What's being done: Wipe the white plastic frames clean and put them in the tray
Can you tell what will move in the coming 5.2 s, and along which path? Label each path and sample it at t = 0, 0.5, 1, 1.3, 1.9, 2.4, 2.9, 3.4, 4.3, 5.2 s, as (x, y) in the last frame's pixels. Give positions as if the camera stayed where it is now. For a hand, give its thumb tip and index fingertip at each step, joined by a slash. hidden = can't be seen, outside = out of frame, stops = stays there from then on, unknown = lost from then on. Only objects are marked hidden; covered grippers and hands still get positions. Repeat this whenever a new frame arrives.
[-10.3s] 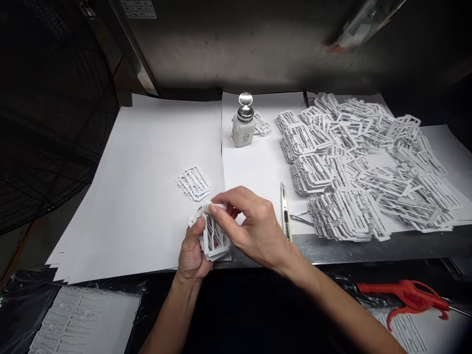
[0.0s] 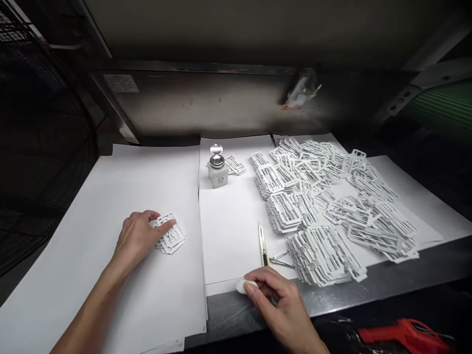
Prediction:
small white wiping cloth: (246, 286) (247, 291) (250, 288) (246, 275) (232, 263) (217, 314) (224, 294) (206, 303) (245, 265) (231, 305)
white plastic frame: (170, 233) (173, 241) (177, 252) (204, 291) (203, 296) (202, 280) (201, 282) (211, 282) (210, 295) (206, 286)
white plastic frame: (169, 236) (172, 244) (177, 255) (185, 246) stops
white plastic frame: (167, 239) (171, 247) (177, 260) (160, 249) stops
right hand: (248, 283)/(242, 286) (249, 291)/(246, 285) (254, 290)/(249, 286) (252, 279)/(249, 271) (232, 263)/(231, 263) (219, 321)/(212, 323) (227, 289)/(224, 289) (215, 306)/(212, 299) (250, 265)/(247, 269) (228, 304)/(222, 310)

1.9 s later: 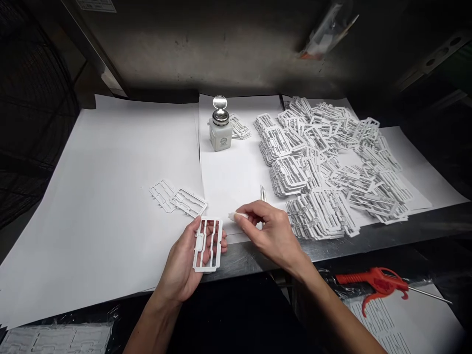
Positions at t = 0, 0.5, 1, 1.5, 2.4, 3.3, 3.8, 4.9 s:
small white wiping cloth: (237, 216) (222, 256) (229, 240) (215, 243) (250, 218) (236, 248) hidden (211, 205)
white plastic frame: (208, 244) (207, 231) (206, 232) (215, 233) (215, 243) (211, 236) (213, 256) (170, 247)
left hand: (204, 219)/(220, 224) (195, 211)/(210, 209) (194, 212)/(210, 208) (211, 215)/(219, 207) (211, 218)/(233, 221) (202, 215)/(221, 211) (215, 228)/(235, 237) (179, 229)/(188, 222)
right hand: (236, 216)/(235, 217) (225, 261)/(218, 262) (232, 237)/(229, 237) (224, 244)/(220, 241) (254, 218)/(252, 220) (233, 248)/(228, 252) (238, 228)/(235, 232) (214, 205)/(218, 211)

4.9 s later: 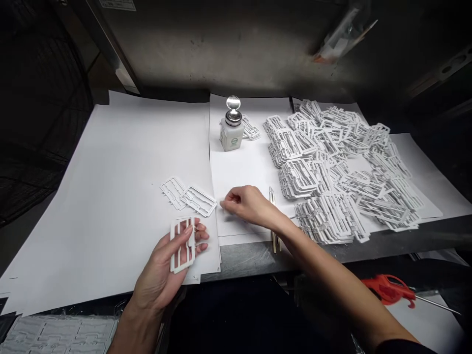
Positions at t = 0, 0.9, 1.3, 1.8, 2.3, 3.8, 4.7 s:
small white wiping cloth: (222, 205) (218, 214) (232, 216) (236, 260) (243, 241) (222, 269) (239, 265)
white plastic frame: (182, 244) (198, 242) (193, 242) (191, 241) (188, 240) (208, 240) (206, 242)
white plastic frame: (199, 202) (223, 239) (221, 235) (215, 229) (214, 228) (212, 234) (212, 232)
left hand: (192, 226)/(199, 220) (220, 233)/(218, 220) (218, 231)/(213, 220) (214, 228)/(209, 216) (211, 225)/(206, 216) (198, 217)/(220, 213) (190, 220)/(210, 210)
right hand: (224, 204)/(228, 210) (222, 214)/(218, 206) (236, 219)/(232, 215) (233, 260)/(229, 257) (247, 241)/(243, 238) (222, 269)/(217, 268) (236, 259)/(231, 255)

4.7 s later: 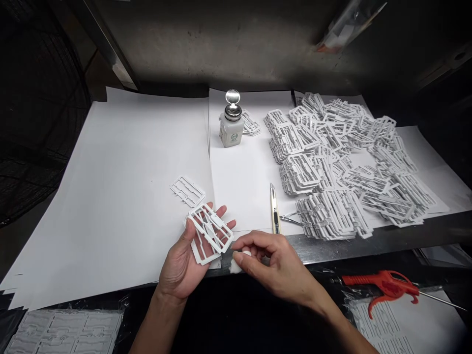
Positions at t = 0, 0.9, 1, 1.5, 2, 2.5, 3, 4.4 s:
small white wiping cloth: (239, 262) (222, 231) (219, 234) (247, 226) (264, 220) (238, 263) (232, 276) (244, 250)
white plastic frame: (206, 239) (209, 242) (209, 241) (216, 220) (215, 205) (211, 233) (211, 239) (217, 244)
white plastic frame: (212, 228) (229, 206) (229, 206) (236, 199) (241, 200) (218, 225) (221, 231) (227, 236)
left hand: (190, 217)/(210, 206) (208, 220)/(214, 208) (208, 218)/(215, 208) (232, 210)/(229, 204) (237, 201)/(230, 195) (198, 203)/(231, 203) (204, 210)/(237, 210) (211, 213)/(236, 211)
right hand: (236, 255)/(231, 252) (228, 235)/(220, 227) (227, 243)/(218, 242) (249, 219)/(245, 210) (263, 212)/(258, 201) (236, 261)/(221, 231) (233, 274)/(214, 257) (237, 249)/(237, 250)

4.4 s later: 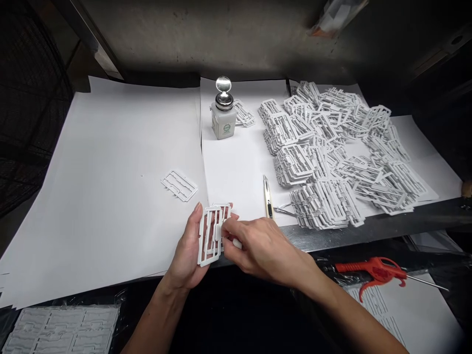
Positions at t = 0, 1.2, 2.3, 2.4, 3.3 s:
small white wiping cloth: (236, 242) (218, 245) (200, 219) (195, 222) (228, 230)
white plastic frame: (209, 236) (181, 232) (152, 221) (150, 224) (174, 231)
white plastic frame: (219, 228) (184, 224) (153, 221) (152, 224) (176, 231)
white plastic frame: (179, 185) (179, 185) (182, 202) (180, 204) (205, 228)
left hand: (202, 206)/(229, 203) (191, 216)/(194, 205) (168, 199)/(165, 192) (168, 201)/(162, 195) (195, 211)/(192, 206)
right hand: (229, 241)/(230, 242) (212, 224)/(218, 239) (192, 204)/(197, 215) (187, 208)/(194, 219) (224, 224)/(223, 226)

